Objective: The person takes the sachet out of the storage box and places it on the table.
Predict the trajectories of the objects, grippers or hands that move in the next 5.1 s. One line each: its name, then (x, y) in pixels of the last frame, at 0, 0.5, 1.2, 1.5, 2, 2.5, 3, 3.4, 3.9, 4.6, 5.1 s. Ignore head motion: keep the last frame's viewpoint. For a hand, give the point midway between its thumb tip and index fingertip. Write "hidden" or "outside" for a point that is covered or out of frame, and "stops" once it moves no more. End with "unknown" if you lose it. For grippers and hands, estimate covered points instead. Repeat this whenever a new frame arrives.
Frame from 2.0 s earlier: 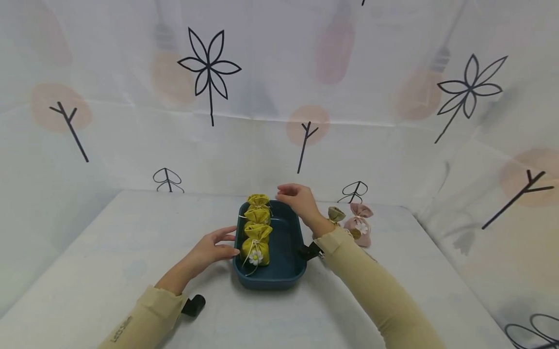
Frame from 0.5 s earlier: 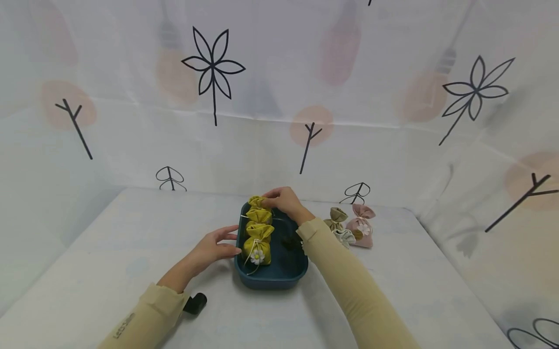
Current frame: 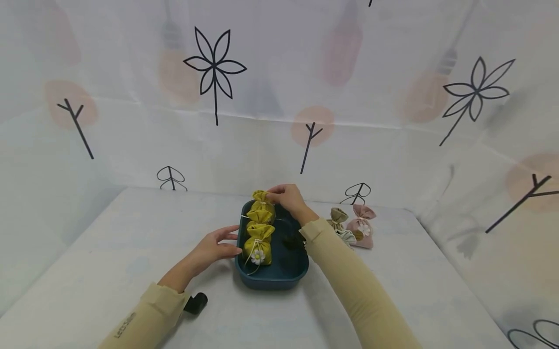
yellow sachet with white flower: (263, 203) (268, 202) (279, 202) (285, 206) (295, 218) (304, 230) (319, 247) (331, 262) (348, 277) (375, 276) (377, 266)
right hand: (274, 195) (282, 186) (295, 186) (301, 189) (312, 198) (323, 211) (340, 230) (353, 245) (370, 259) (398, 260) (401, 250)

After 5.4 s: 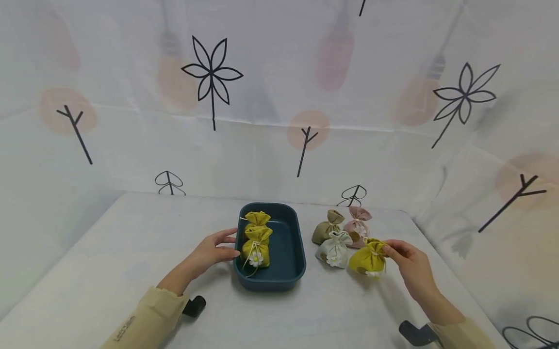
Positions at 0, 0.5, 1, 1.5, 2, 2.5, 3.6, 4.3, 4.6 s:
right hand: (392, 245) (388, 237) (381, 238) (392, 241) (389, 248) (370, 249) (332, 241) (317, 230) (311, 225)

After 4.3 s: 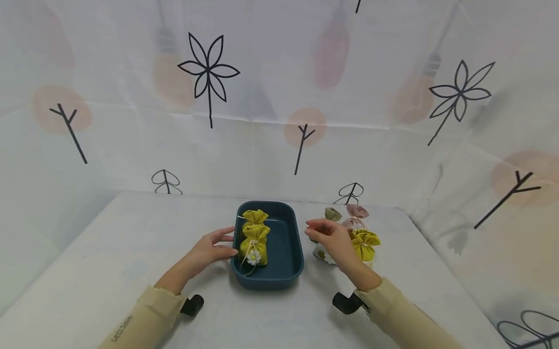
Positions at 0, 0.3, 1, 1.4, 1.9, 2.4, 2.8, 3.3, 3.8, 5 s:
yellow sachet with white flower: (254, 218) (254, 218) (254, 218) (254, 218) (254, 218) (254, 218) (254, 218) (252, 219) (253, 219) (268, 214)
right hand: (315, 227) (308, 222) (298, 212) (288, 206) (278, 201) (269, 203) (266, 209) (262, 216) (264, 213) (282, 197)

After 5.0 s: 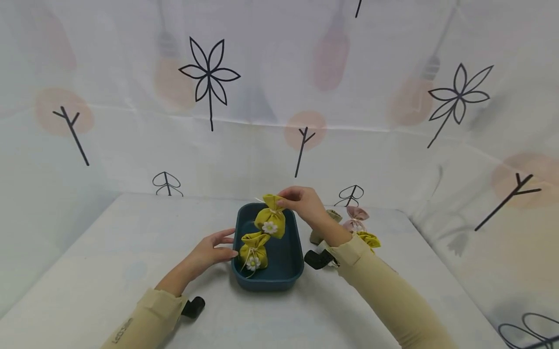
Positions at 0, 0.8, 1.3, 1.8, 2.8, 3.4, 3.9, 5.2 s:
yellow sachet with white flower: (270, 218) (294, 230) (310, 237) (325, 249) (335, 272) (334, 274) (327, 279) (327, 279)
right hand: (284, 200) (312, 211) (329, 218) (345, 232) (354, 257) (353, 257) (356, 253) (333, 246)

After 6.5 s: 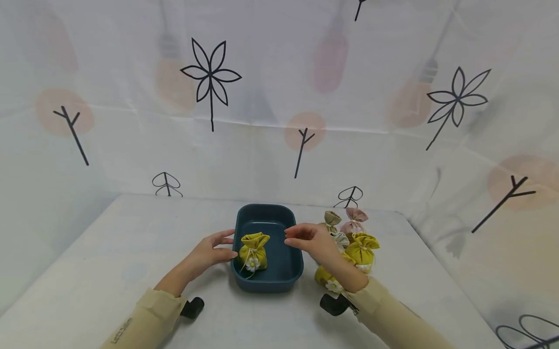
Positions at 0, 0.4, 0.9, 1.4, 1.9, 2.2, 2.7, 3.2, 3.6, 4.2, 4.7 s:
yellow sachet with white flower: (253, 252) (253, 252) (253, 252) (253, 252) (254, 252) (257, 247) (260, 240) (266, 243) (278, 249) (295, 262) (315, 275)
right hand: (293, 237) (284, 231) (270, 226) (263, 238) (264, 237) (267, 230) (274, 221) (283, 223) (296, 229) (318, 242) (339, 256)

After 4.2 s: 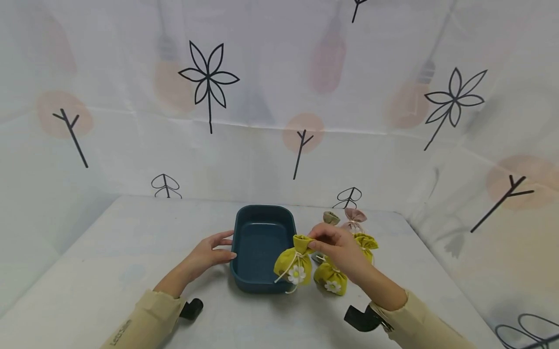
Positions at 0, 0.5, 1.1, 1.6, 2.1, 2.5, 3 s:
yellow sachet with white flower: (293, 263) (313, 276) (335, 293) (358, 299) (367, 292) (366, 283) (364, 281)
right hand: (316, 243) (336, 257) (359, 276) (382, 281) (391, 275) (390, 265) (383, 262)

